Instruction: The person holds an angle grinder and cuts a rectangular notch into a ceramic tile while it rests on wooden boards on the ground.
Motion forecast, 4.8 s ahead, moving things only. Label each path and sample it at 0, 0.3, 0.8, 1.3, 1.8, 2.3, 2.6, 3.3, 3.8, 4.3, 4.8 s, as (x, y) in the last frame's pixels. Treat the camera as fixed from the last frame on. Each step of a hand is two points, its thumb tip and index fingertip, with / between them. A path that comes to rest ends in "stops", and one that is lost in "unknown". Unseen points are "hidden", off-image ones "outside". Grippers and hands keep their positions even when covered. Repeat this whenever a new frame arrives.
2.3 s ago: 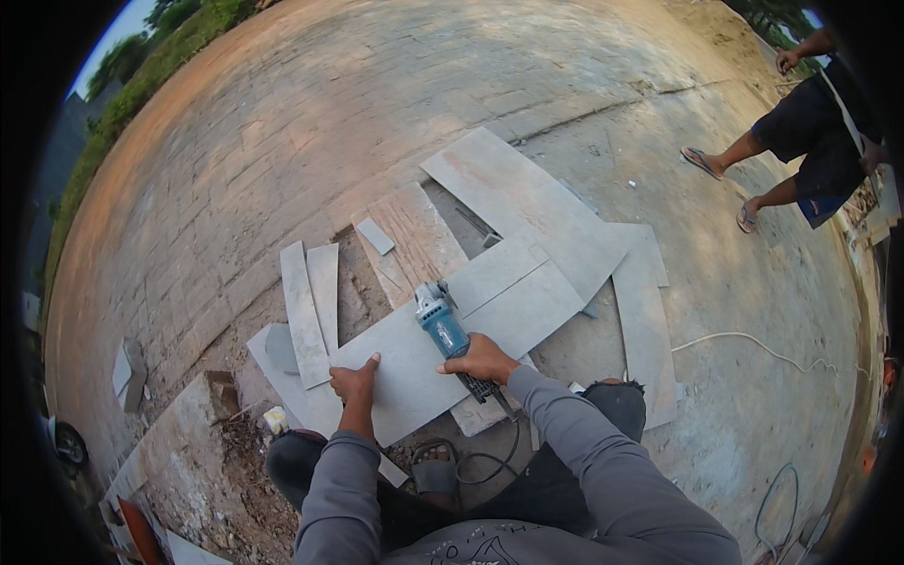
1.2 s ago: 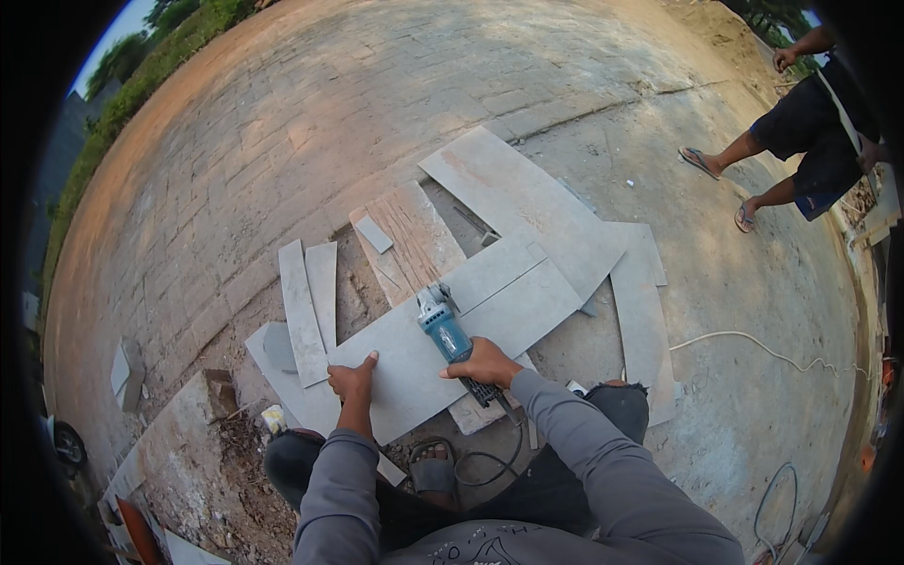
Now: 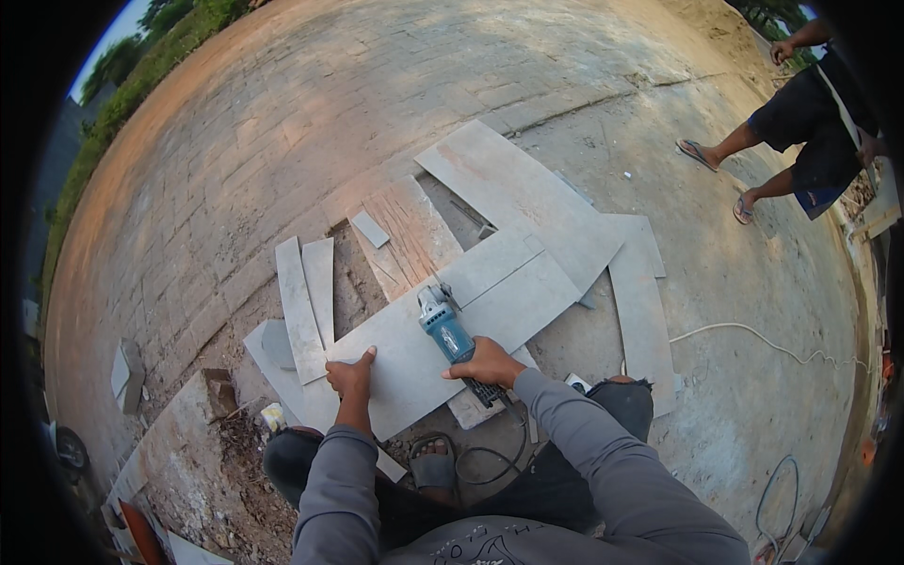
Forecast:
blue angle grinder: (451, 336) (451, 336) (454, 338) (440, 318) (429, 309) (430, 308) (430, 308) (434, 312) (436, 317) (442, 324) (447, 331)
right hand: (447, 375)/(467, 358) (449, 377)/(468, 358) (450, 378)/(469, 359) (435, 356)/(454, 334) (424, 344)/(444, 324) (425, 343)/(445, 324) (425, 343)/(446, 325) (428, 346)/(449, 328) (431, 352)/(451, 335) (437, 358)/(457, 342) (443, 367)/(464, 350)

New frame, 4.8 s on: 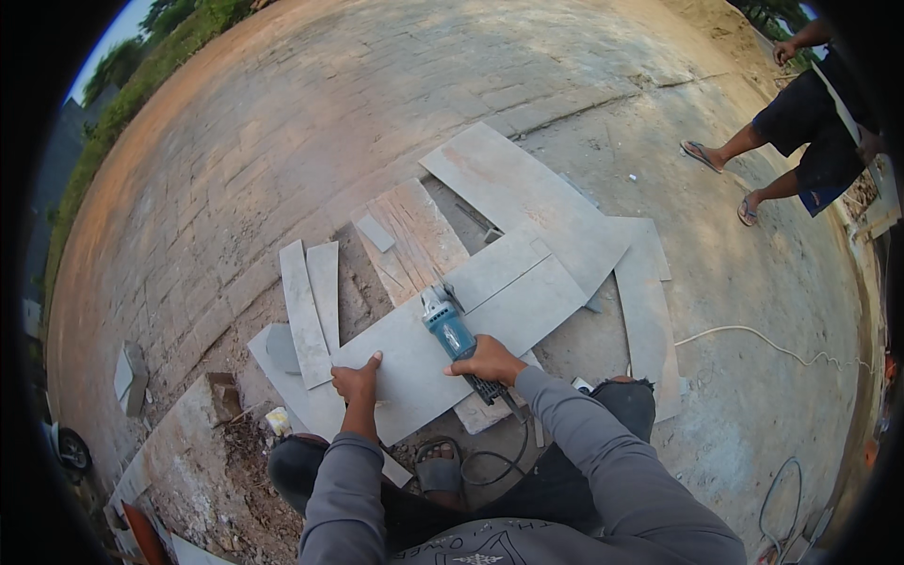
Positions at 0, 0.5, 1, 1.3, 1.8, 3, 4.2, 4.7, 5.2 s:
blue angle grinder: (453, 336) (457, 339) (454, 337) (454, 328) (527, 309) (560, 299) (543, 238) (522, 194) (507, 178)
large grey ceramic tile: (432, 350) (434, 350) (432, 354) (445, 351) (448, 356) (321, 354) (327, 344) stops
left hand: (378, 358)/(338, 371) (379, 357)/(340, 373) (377, 358)/(339, 371) (376, 336)/(334, 332) (396, 312)/(376, 323) (266, 374)/(279, 390) (306, 396)/(297, 404) (310, 402)/(295, 406) (307, 405)/(290, 407)
right hand: (450, 372)/(470, 354) (453, 375)/(473, 357) (452, 376)/(470, 357) (449, 366)/(466, 343) (504, 351)/(516, 337) (535, 329)/(540, 320) (518, 244)/(516, 252) (486, 200)/(487, 199) (472, 195)/(478, 182)

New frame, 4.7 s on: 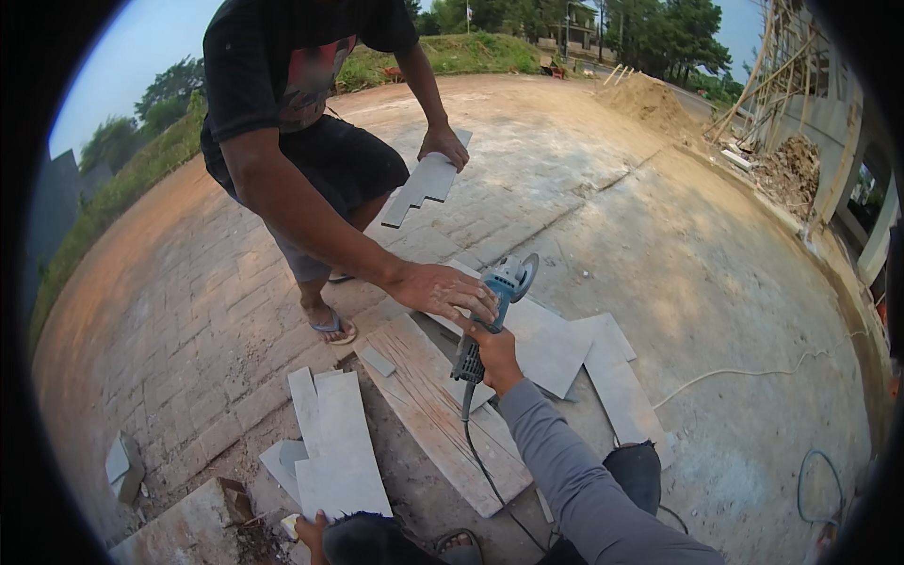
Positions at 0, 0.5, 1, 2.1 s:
blue angle grinder: (492, 314) (479, 304) (432, 286) (406, 252)
left hand: (319, 516)/(303, 520) (316, 518)/(298, 521) (362, 496)/(345, 488) (482, 336)/(497, 334)
right hand: (466, 322)/(466, 322) (455, 319)/(458, 310) (410, 318)/(417, 299) (393, 264)/(395, 256)

